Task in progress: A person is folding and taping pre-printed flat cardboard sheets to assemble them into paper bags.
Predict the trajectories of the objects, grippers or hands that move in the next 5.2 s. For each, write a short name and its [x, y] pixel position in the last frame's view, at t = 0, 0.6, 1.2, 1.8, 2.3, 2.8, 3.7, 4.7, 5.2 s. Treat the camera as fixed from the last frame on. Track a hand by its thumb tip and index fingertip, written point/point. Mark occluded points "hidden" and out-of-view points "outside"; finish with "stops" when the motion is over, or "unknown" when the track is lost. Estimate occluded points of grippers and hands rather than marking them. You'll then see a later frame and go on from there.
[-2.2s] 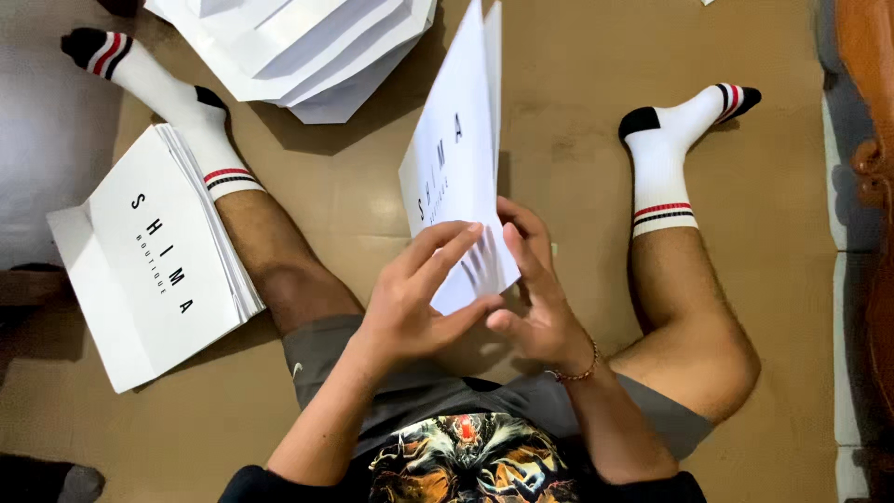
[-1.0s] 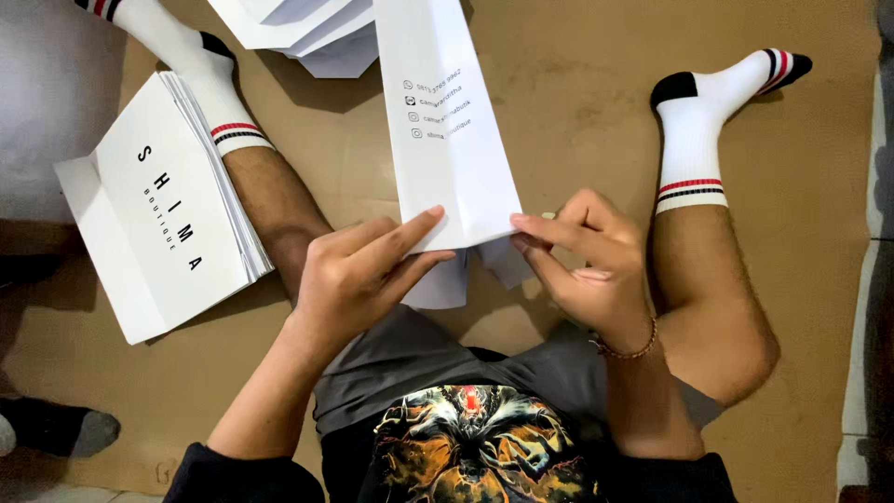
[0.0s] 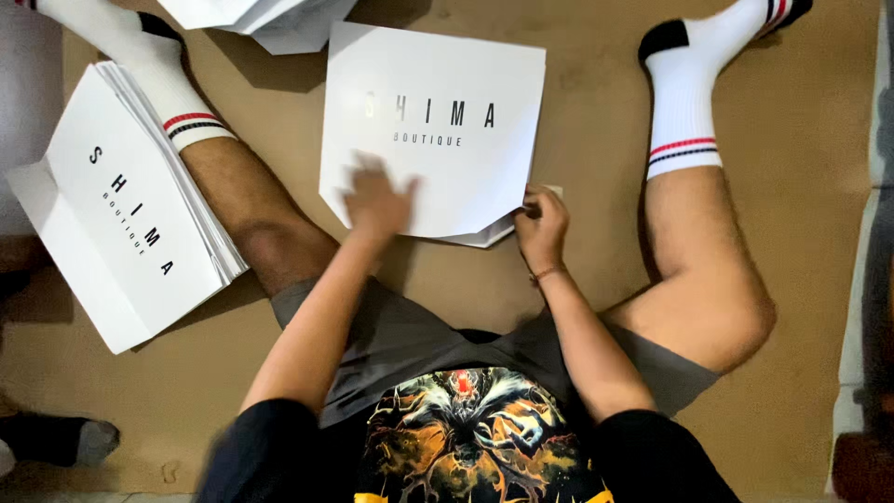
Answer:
white SHIMA paper bag: [433, 133] [415, 132] [412, 133] [416, 130] [413, 139] [439, 126] [469, 127] [455, 145] [459, 156]
small pale green creasing tool: [553, 191] [553, 191] [553, 191] [546, 191] [468, 247] [483, 239] [507, 226] [570, 113] [582, 132]
left hand: [419, 178]/[375, 163] [489, 199]/[490, 170] [488, 198]/[489, 169] [504, 215]/[489, 166] [485, 193]/[490, 165] [353, 196]/[349, 166] [436, 157]/[401, 124] [436, 176]/[423, 189] [436, 176]/[424, 185]
right hand: [516, 203]/[523, 202] [510, 220]/[508, 200] [500, 220]/[507, 211] [535, 198]/[539, 191] [486, 262]/[467, 250] [522, 212]/[508, 186] [521, 166]/[558, 141] [572, 115]/[571, 110] [446, 262]/[442, 263]

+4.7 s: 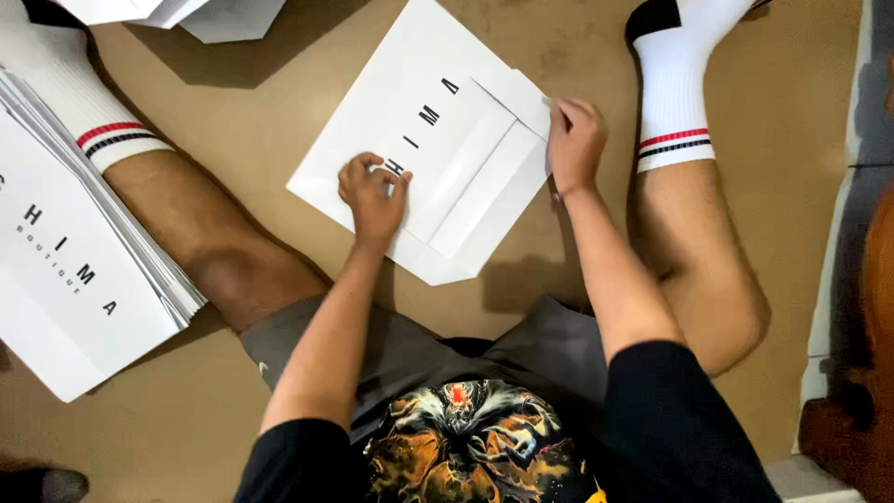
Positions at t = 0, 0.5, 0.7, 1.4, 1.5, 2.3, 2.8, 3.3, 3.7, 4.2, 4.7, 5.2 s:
white SHIMA paper bag: [426, 140] [431, 152] [433, 150] [436, 164] [437, 156] [436, 141] [441, 135] [440, 142] [444, 133] [252, 34] outside outside
white SHIMA paper bag: [59, 249] [59, 249] [59, 249] [59, 249] [59, 249] [59, 249] [59, 249] [59, 249] [59, 249] [59, 249] [38, 265] [301, 118]
small pale green creasing tool: [550, 103] [565, 126] [571, 134] [590, 162] stops
left hand: [407, 176]/[393, 190] [408, 175]/[395, 186] [439, 194]/[403, 165] [354, 206]/[353, 190] [344, 190]/[343, 184] [361, 249]/[356, 234] [371, 219]/[361, 184] [418, 217]/[371, 174] [347, 186]/[318, 162] [74, 150]/[53, 115] [124, 221]/[96, 235] [188, 349]/[202, 316]
right hand: [552, 104]/[551, 99] [425, 271]/[421, 272] [420, 298]/[409, 295] [533, 167]/[531, 148] [531, 165]/[531, 158] [519, 230]/[531, 215] [514, 214]/[509, 211] [471, 216]/[497, 169] [542, 202]/[535, 187] [487, 32]/outside [434, 192]/[437, 179] [492, 172]/[487, 163]

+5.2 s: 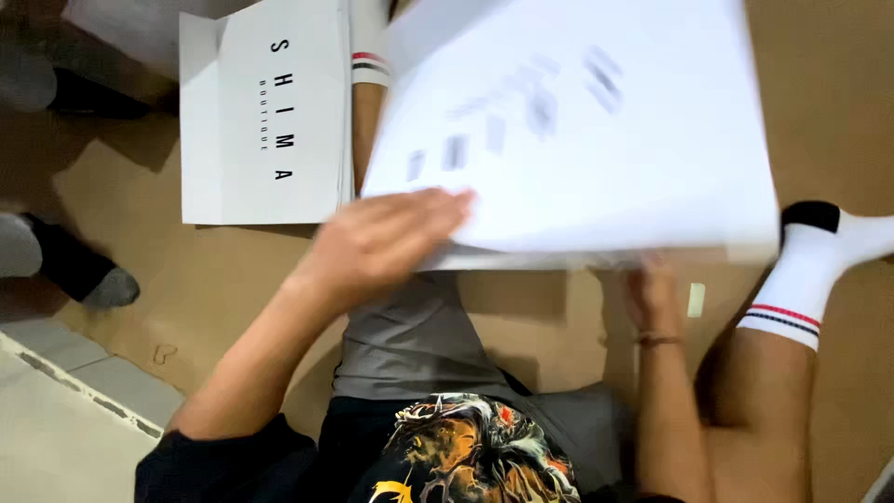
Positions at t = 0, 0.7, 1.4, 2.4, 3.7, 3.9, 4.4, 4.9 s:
white SHIMA paper bag: [566, 133] [556, 250] [565, 254] [560, 216] [764, 234] [744, 232] [719, 254] [706, 255]
small pale green creasing tool: [696, 299] [696, 299] [696, 299] [696, 255] [694, 310] [693, 320] stops
left hand: [441, 232]/[476, 215] [596, 265]/[608, 238] [640, 252]/[671, 247] [647, 268]/[684, 241] [687, 337]/[799, 306] [657, 306]/[714, 288] [618, 304]/[659, 304] [608, 332]/[649, 314]
right hand: [625, 257]/[619, 249] [621, 292]/[635, 280] [683, 289]/[674, 261] [711, 267]/[700, 248] [753, 359]/[844, 313] [681, 362]/[758, 339] [723, 373]/[759, 369] [728, 388]/[729, 371]

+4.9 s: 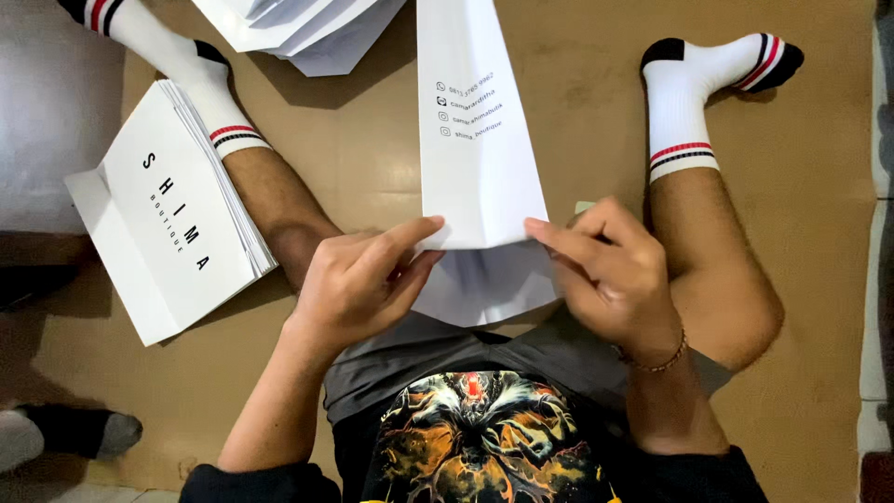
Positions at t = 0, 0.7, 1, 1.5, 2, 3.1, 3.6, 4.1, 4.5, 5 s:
white SHIMA paper bag: [475, 147] [520, 151] [462, 130] [442, 145] [439, 145] [443, 145] [441, 168] stops
small pale green creasing tool: [584, 207] [584, 207] [584, 207] [584, 207] [586, 203] [520, 236] [520, 236] [520, 236] [520, 236] [494, 246]
left hand: [428, 251]/[434, 219] [513, 232]/[509, 163] [539, 223]/[506, 189] [506, 205]/[506, 179] [512, 210]/[505, 180] [382, 229]/[383, 217] [491, 250]/[477, 192] [494, 262]/[474, 188] [495, 238]/[473, 184] [498, 237]/[473, 181]
right hand: [546, 245]/[528, 230] [573, 215]/[549, 206] [537, 203]/[549, 204] [522, 223]/[529, 206] [586, 218]/[588, 195] [496, 257]/[492, 258] [526, 233]/[508, 231] [499, 243]/[507, 237] [499, 240]/[508, 236] [502, 258]/[502, 259]

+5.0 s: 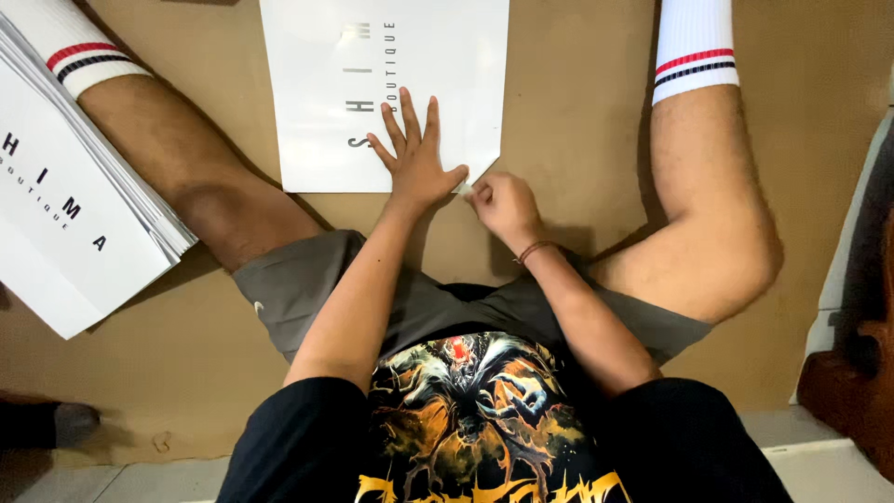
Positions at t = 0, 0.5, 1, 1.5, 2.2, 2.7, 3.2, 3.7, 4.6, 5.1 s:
white SHIMA paper bag: [384, 77] [381, 58] [387, 76] [500, 33] [509, 5] [484, 40] [483, 45] [499, 43] [432, 27] [400, 69]
small pale green creasing tool: [467, 190] hidden hidden hidden hidden hidden [560, 133] stops
left hand: [468, 172]/[434, 100] [460, 169]/[428, 103] [485, 216]/[466, 162] [514, 260]/[502, 163] [408, 179]/[449, 157] [428, 190]/[390, 97] [450, 228]/[459, 170] [444, 208]/[463, 155] [404, 106]/[366, 74] [486, 137]/[478, 108]
right hand: [474, 195]/[474, 196] [514, 146]/[506, 132] [564, 126]/[580, 99] [504, 272]/[547, 157] [599, 156]/[616, 158] [606, 214]/[637, 168] [556, 206]/[594, 163] [561, 185]/[545, 169] [524, 151]/[530, 150] [493, 152]/[492, 150]

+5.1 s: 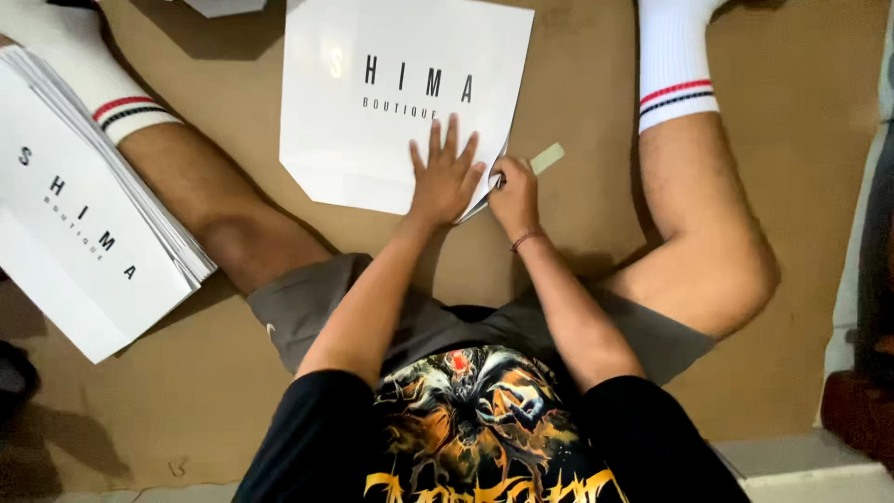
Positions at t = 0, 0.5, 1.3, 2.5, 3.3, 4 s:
white SHIMA paper bag: [402, 105] [404, 96] [400, 93] [446, 83] [448, 110] [449, 107]
small pale green creasing tool: [546, 158] [546, 158] [507, 135] [539, 219] [539, 219] [585, 89]
left hand: [484, 162]/[476, 136] [489, 171]/[490, 138] [497, 190]/[481, 129] [347, 161]/[348, 137] [438, 122]/[401, 108] [418, 135]/[402, 147]
right hand: [493, 177]/[491, 175] [497, 194]/[506, 184] [510, 140]/[499, 135] [549, 154]/[537, 123] [512, 127]/[542, 85] [583, 94]/[585, 89]

